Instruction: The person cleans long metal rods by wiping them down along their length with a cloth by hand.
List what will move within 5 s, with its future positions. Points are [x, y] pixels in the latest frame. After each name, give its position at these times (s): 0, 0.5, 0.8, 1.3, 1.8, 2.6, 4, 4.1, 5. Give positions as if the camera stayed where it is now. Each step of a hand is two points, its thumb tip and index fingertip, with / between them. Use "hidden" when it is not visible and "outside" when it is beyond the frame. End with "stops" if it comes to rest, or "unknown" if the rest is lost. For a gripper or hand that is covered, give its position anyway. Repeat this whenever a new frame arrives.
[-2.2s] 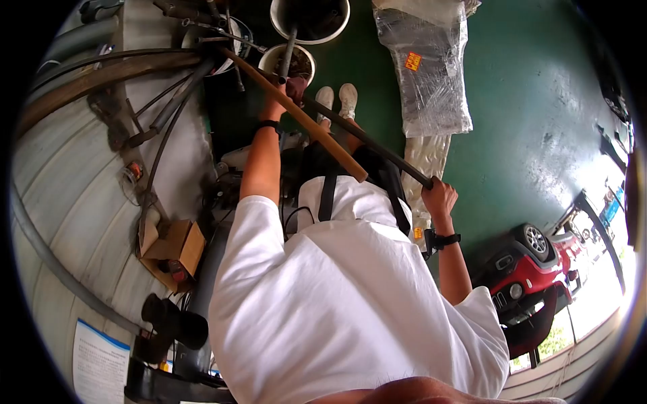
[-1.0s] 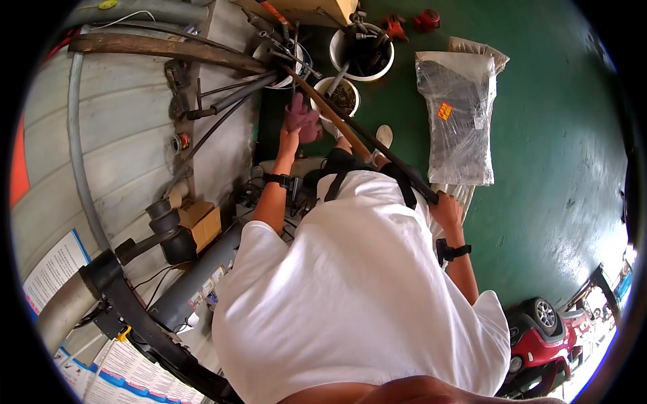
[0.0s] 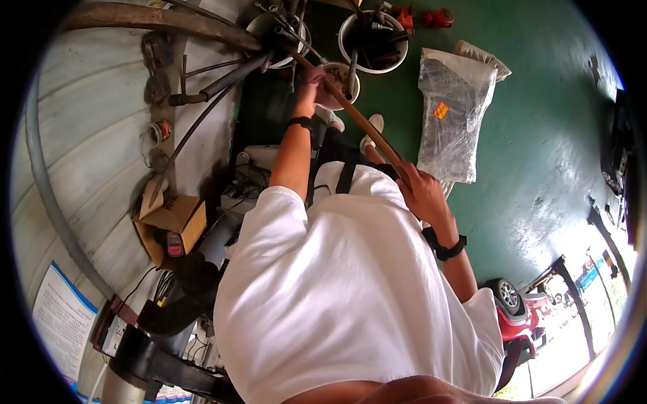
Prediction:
maroon cloth: [326, 89] [269, 58] [270, 56] [275, 62] [361, 118] [271, 83] [281, 61] [278, 61] [280, 53]
long brown pole: [354, 113] [344, 99] [344, 98] [356, 99] [366, 102] [364, 100] [341, 66] [335, 63] [328, 58]
left hand: [319, 76]/[323, 74] [246, 64]/[261, 53] [255, 60]/[262, 51] [255, 63]/[263, 56] [363, 121]/[364, 116] [249, 90]/[257, 78] [290, 65]/[274, 53] [288, 65]/[274, 54] [288, 57]/[281, 51]
right hand: [400, 182]/[400, 166] [403, 166]/[402, 155] [406, 163]/[404, 152] [417, 157]/[414, 151] [426, 158]/[425, 153] [428, 158]/[425, 153] [416, 104]/[402, 99] [415, 105]/[402, 99] [433, 115]/[425, 112]

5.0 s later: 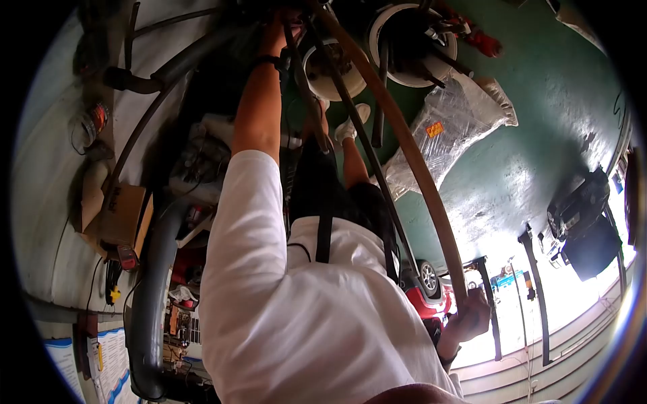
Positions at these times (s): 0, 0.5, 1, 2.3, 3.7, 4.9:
maroon cloth: [291, 18] [294, 25] [301, 50] [297, 27] [328, 122] [372, 167]
long brown pole: [406, 141] [413, 149] [414, 158] [400, 122] [428, 207] [438, 231]
left hand: [301, 28]/[294, 15] [306, 30]/[299, 20] [308, 60]/[298, 39] [300, 30]/[295, 17] [339, 137]/[326, 108] [372, 148]/[374, 143]
right hand: [471, 305]/[468, 298] [476, 306]/[470, 302] [473, 312]/[467, 304] [476, 318]/[470, 311] [474, 315]/[467, 306] [452, 287]/[451, 284]

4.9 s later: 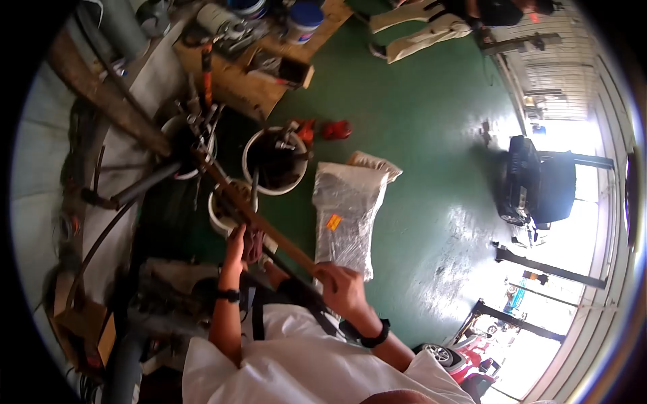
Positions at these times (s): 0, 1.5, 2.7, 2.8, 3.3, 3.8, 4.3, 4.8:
maroon cloth: [253, 242] [230, 207] [226, 218] [230, 216] [253, 219] [262, 243] [281, 260] [319, 283]
long dark metal rod: [278, 263] [278, 263] [278, 263] [278, 263] [278, 263] [278, 263] [287, 240] [276, 224]
long brown pole: [263, 224] [251, 240] [252, 240] [253, 242] [258, 244] [268, 257] stops
left hand: [244, 226]/[249, 226] [224, 197]/[221, 194] [212, 212]/[220, 207] [216, 205]/[223, 202] [258, 225]/[256, 215] [286, 262]/[286, 255] [287, 276]/[294, 266] [317, 301]/[328, 293]
right hand: [326, 274]/[318, 269] [306, 303]/[303, 298] [309, 301]/[303, 290] [308, 301]/[303, 292] [308, 303]/[303, 295] [320, 318]/[322, 298] [353, 315]/[360, 299] [345, 322]/[351, 314]

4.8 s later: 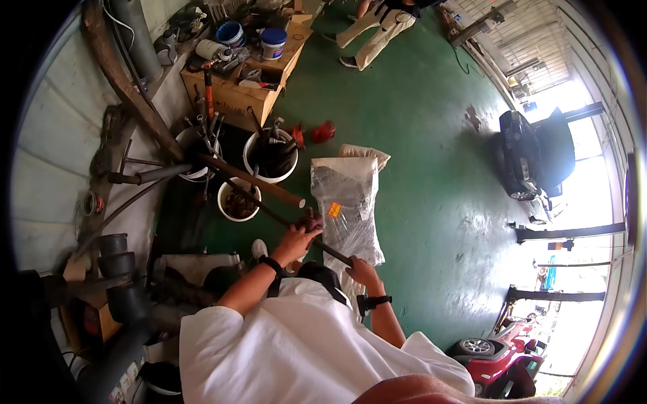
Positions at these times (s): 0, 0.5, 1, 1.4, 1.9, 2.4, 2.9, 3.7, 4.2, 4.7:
maroon cloth: [309, 222] [308, 227] [313, 232] [333, 241] [298, 238] [332, 252] [342, 260] [348, 263] [343, 270] [355, 281]
long dark metal rod: [281, 219] [287, 223] [290, 226] [286, 229] [265, 221] [266, 216] [299, 234] [343, 270] [341, 294] [344, 314]
left hand: [310, 243]/[320, 232] [304, 240]/[312, 219] [310, 244]/[314, 226] [338, 256]/[332, 222] [298, 248]/[293, 223] [296, 247]/[293, 227] [299, 242]/[291, 227] [345, 277]/[336, 251] [341, 287]/[337, 261] [362, 300]/[364, 273]
right hand: [345, 269]/[350, 261] [347, 268]/[352, 265] [346, 269]/[349, 264] [323, 264]/[333, 233] [298, 247]/[300, 224] [333, 267]/[335, 244] [340, 275]/[337, 252] [345, 274]/[346, 249] [342, 284]/[343, 259] [354, 294]/[355, 268]

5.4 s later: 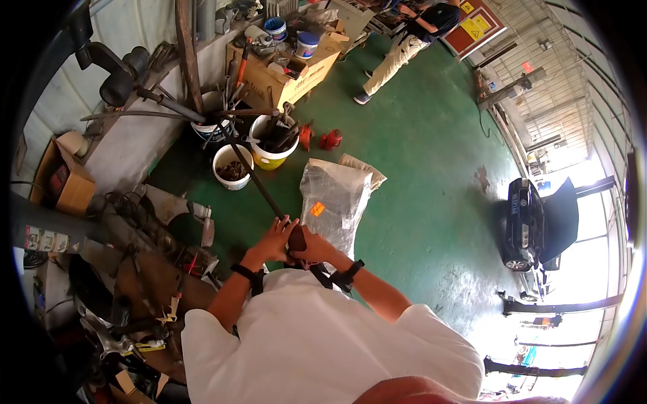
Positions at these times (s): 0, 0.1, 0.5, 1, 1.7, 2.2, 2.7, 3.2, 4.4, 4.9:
maroon cloth: [296, 239] [294, 242] [287, 233] [296, 246] [298, 244] [277, 218] [297, 233] [291, 233] [258, 260] [276, 211]
long dark metal rod: [259, 188] [258, 187] [255, 185] [258, 191] [260, 191] [254, 181] [256, 183] [258, 186] [250, 170] [258, 148]
left hand: [291, 263]/[296, 221] [286, 266]/[292, 222] [300, 259]/[281, 215] [296, 267]/[292, 232] [299, 261]/[298, 225] [267, 225]/[266, 206] [290, 244]/[303, 228] [286, 232]/[292, 218] [278, 262]/[256, 253] [299, 223]/[279, 212]
right hand: [292, 256]/[303, 231] [291, 256]/[298, 233] [278, 237]/[284, 217] [292, 255]/[298, 230] [289, 245]/[294, 224] [276, 222]/[284, 205] [296, 245]/[300, 233] [291, 245]/[298, 223] [277, 261]/[269, 255] [288, 216]/[268, 207]

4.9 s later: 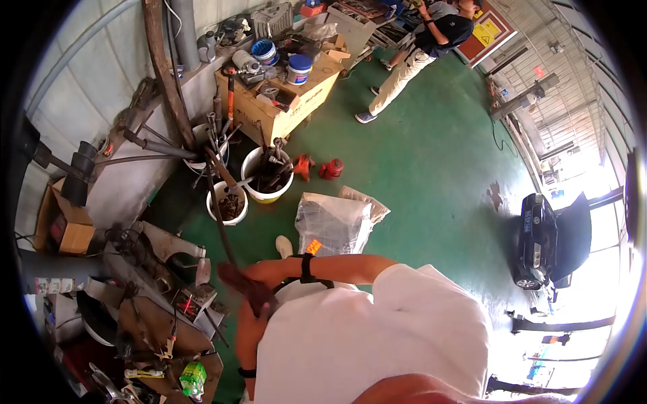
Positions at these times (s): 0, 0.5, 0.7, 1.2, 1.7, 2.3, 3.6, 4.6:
maroon cloth: [248, 288] [272, 197] [254, 167] [243, 160] [236, 187] [246, 200] [234, 179] [231, 166]
long dark metal rod: [221, 230] [228, 239] [226, 226] [241, 217] stops
long brown pole: [222, 170] [222, 170] [222, 170] [222, 170] [226, 157] [238, 141] stops
left hand: [268, 305]/[250, 290] [275, 325]/[259, 314] [284, 325]/[261, 318] [300, 295]/[280, 290] [242, 204]/[225, 205] [245, 206]/[236, 208] [256, 181]/[242, 180] [253, 173]/[231, 167]
right hand: [260, 292]/[239, 283] [280, 201]/[270, 189] [264, 174]/[250, 151] [247, 153]/[240, 140] [241, 176]/[226, 173] [244, 187]/[233, 188] [243, 181]/[232, 169] [236, 168]/[228, 160]

